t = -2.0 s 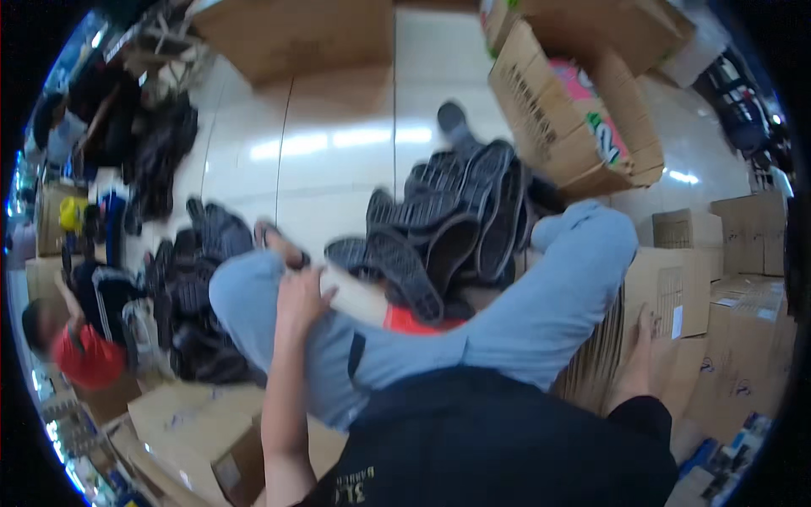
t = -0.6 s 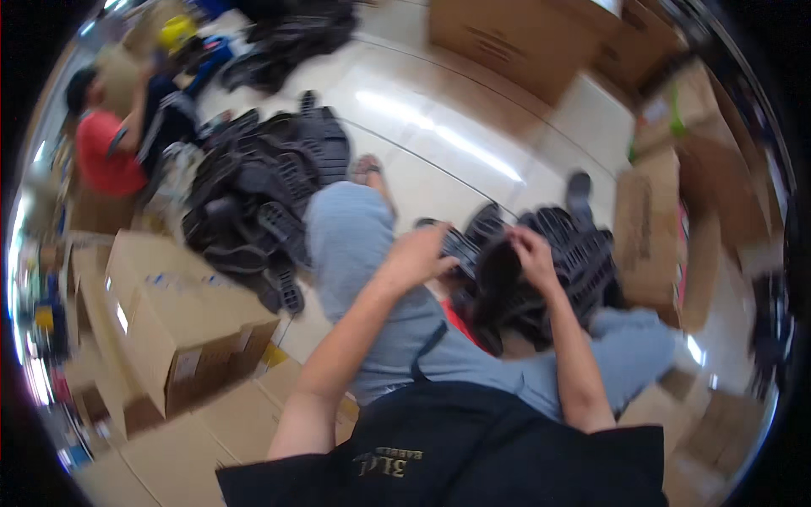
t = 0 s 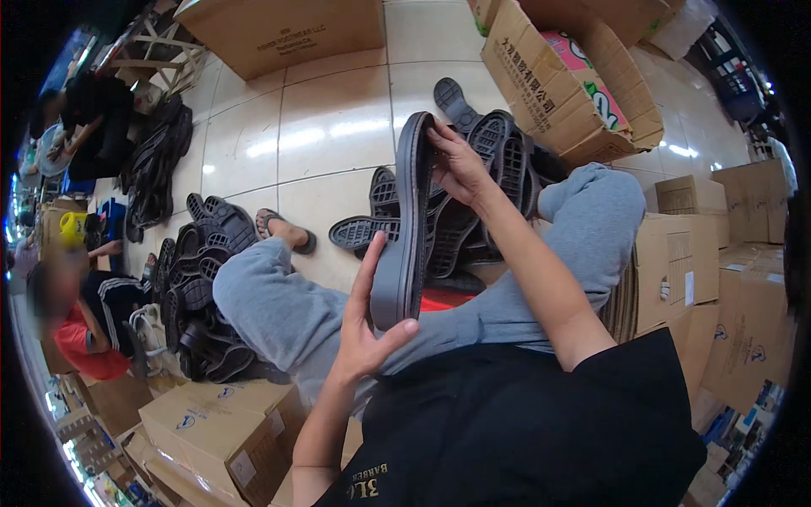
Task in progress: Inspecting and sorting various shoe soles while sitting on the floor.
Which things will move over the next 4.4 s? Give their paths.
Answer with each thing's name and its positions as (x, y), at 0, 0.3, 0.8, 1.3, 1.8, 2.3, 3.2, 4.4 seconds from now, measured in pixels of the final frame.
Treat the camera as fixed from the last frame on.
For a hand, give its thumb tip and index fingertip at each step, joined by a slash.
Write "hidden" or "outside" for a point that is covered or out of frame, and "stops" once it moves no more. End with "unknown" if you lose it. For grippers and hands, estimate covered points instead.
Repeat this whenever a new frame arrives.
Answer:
black rubber shoe sole: (405, 222) (389, 238) (404, 265) (413, 264) (403, 264) (400, 264) (378, 216) hidden
left hand: (421, 320)/(378, 234) (387, 334)/(347, 240) (423, 381)/(394, 304) (440, 376)/(422, 312) (442, 370)/(425, 312) (444, 373)/(423, 310) (369, 378)/(319, 274) (263, 287)/(249, 282)
right hand: (431, 130)/(419, 116) (410, 155)/(398, 149) (389, 165)/(374, 156) (391, 165)/(374, 155) (407, 208)/(378, 179) (403, 233)/(379, 188) (384, 102)/(363, 97) (450, 170)/(464, 152)

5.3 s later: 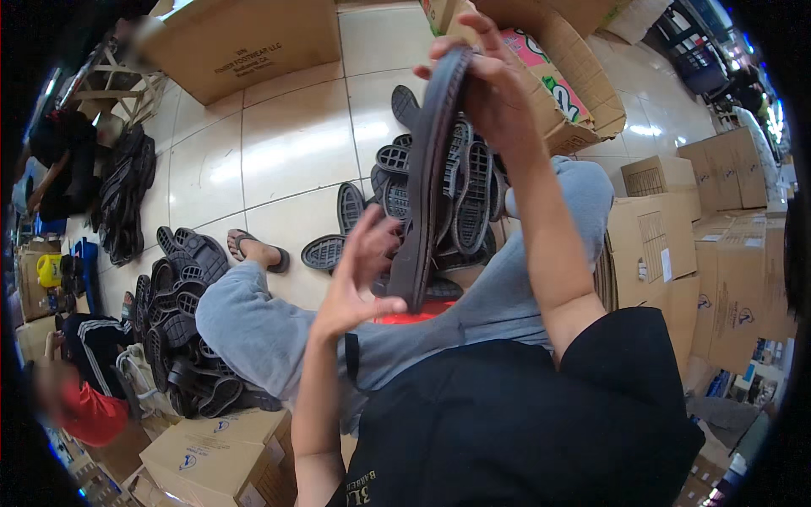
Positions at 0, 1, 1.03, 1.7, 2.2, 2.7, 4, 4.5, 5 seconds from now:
black rubber shoe sole: (428, 177) (315, 233) (312, 233) (260, 290) (166, 341) (150, 380) hidden hidden hidden
black rubber shoe sole: hidden hidden hidden hidden hidden hidden (391, 237) (357, 251) (308, 240)
left hand: (405, 298)/(370, 213) (231, 298)/(285, 250) (221, 295)/(275, 248) (220, 381)/(216, 336) (207, 399)/(179, 392) (166, 413)/(170, 397) (410, 332)/(378, 253) (339, 314)/(314, 241) (208, 309)/(257, 270)
right hand: (458, 74)/(438, 32) (386, 152)/(372, 166) (388, 149)/(373, 168) (366, 150)/(337, 153) (368, 163)/(356, 164) (386, 181)/(385, 175) (408, 129)/(390, 127) (376, 179)/(364, 180) (369, 158)/(363, 184)

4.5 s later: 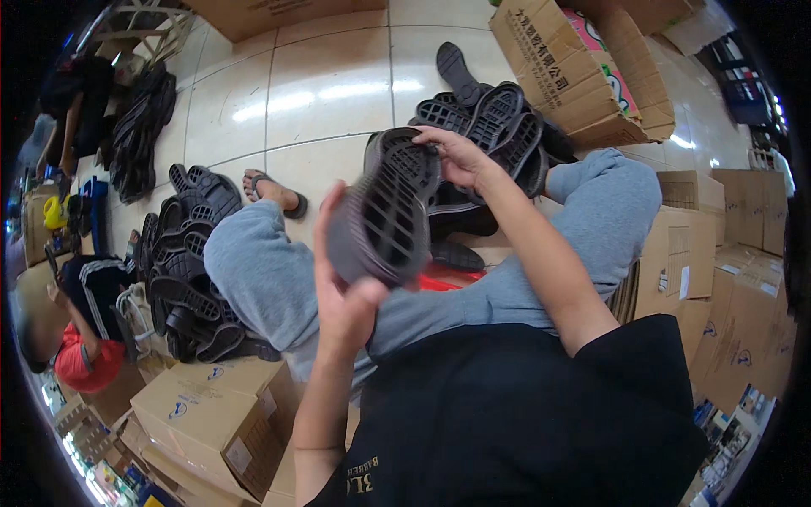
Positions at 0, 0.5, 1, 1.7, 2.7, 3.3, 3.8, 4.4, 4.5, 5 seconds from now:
black rubber shoe sole: (387, 209) (334, 190) (337, 190) (144, 341) hidden hidden hidden hidden hidden hidden
black rubber shoe sole: hidden hidden hidden (491, 131) (345, 161) (371, 203) (392, 215) (306, 213) (297, 212) (215, 268)
left hand: (373, 286)/(349, 194) (215, 260)/(275, 220) (214, 268)/(256, 222) (190, 325)/(199, 303) (403, 230)/(354, 181) (387, 260)/(357, 189) (391, 329)/(324, 199) (237, 249)/(213, 218) (213, 253)/(209, 220) (181, 337)/(172, 311)
right hand: (419, 135)/(405, 134) (419, 110)/(406, 138) (418, 96)/(405, 127) (515, 124)/(538, 103) (360, 167)/(367, 111) (419, 104)/(414, 88) (419, 115)/(400, 115) (393, 165)/(388, 194) (395, 155)/(396, 193) (391, 146)/(361, 133)

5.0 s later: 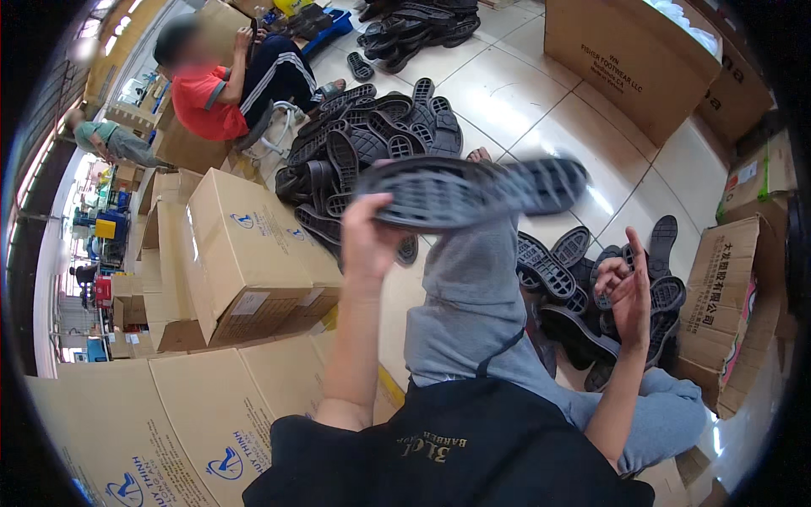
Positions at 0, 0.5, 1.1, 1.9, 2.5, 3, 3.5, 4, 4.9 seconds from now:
black rubber shoe sole: hidden (608, 289) (631, 284) (631, 319) (534, 221) (383, 190) (383, 190) (383, 190) hidden
black rubber shoe sole: hidden hidden hidden hidden hidden (574, 324) (594, 255) (563, 294) (445, 167)
left hand: (380, 196)/(389, 172) (373, 190)/(384, 180) (558, 298)/(578, 263) (580, 378)/(610, 322) (445, 184)/(507, 201) (379, 188)/(382, 183) (577, 338)/(586, 276) (588, 367)/(600, 293) (348, 187)/(398, 164)
right hand: (642, 263)/(624, 231) (577, 308)/(600, 292) (642, 272)/(650, 274) (676, 250)/(657, 251) (606, 260)/(597, 269) (573, 325)/(579, 305) (643, 262)/(648, 226) (638, 253)/(634, 243) (610, 266)/(601, 270)

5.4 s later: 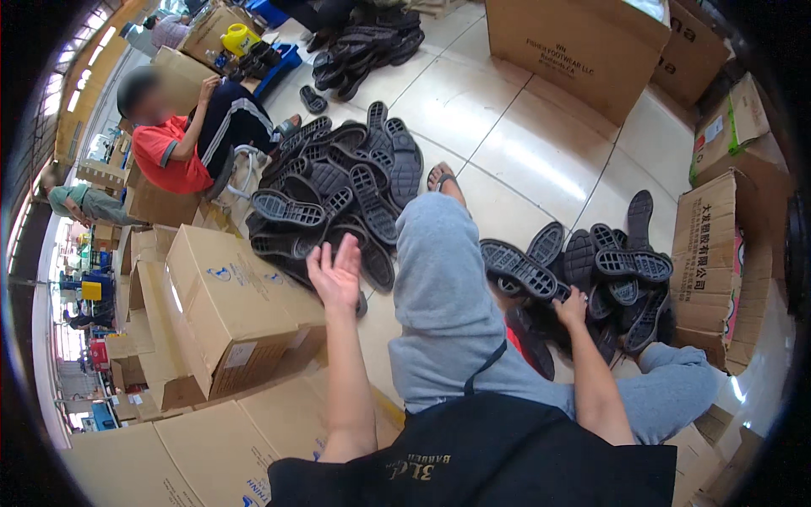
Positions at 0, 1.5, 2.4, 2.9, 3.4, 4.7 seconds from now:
black rubber shoe sole: (520, 267) (609, 322) (558, 272) (314, 180) (384, 195) (384, 195)
black rubber shoe sole: hidden (515, 276) (515, 276) (515, 276) (539, 277) (575, 307)
left hand: (314, 246)/(326, 239) (554, 407)/(582, 352) (457, 227)/(511, 233) (298, 219)/(302, 202) (454, 239)/(430, 213) (561, 377)/(556, 287)
right hand: (557, 302)/(576, 284) (645, 248)/(641, 231) (586, 265)/(570, 284) (613, 262)/(604, 263) (557, 294)/(576, 288) (604, 242)/(592, 240)

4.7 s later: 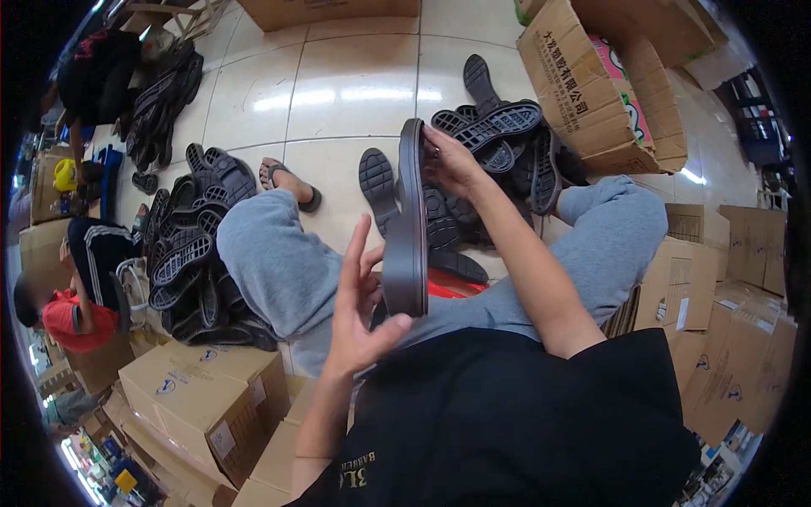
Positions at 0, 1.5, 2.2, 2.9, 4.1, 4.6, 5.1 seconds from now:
black rubber shoe sole: (408, 222) (334, 252) (179, 267) stops
black rubber shoe sole: (456, 266) (456, 266) (434, 260) (442, 252) (397, 219) (330, 224) (210, 266)
left hand: (416, 315)/(361, 221) (312, 352)/(274, 302) (205, 326)/(222, 312) (263, 282)/(239, 283) (414, 306)/(389, 251) (250, 262)/(306, 225) (176, 345)/(201, 296)
right hand: (424, 129)/(412, 136) (391, 145)/(377, 125) (443, 252)/(448, 225) (456, 274)/(443, 235) (429, 133)/(417, 87) (420, 163)/(399, 165) (415, 142)/(397, 152)

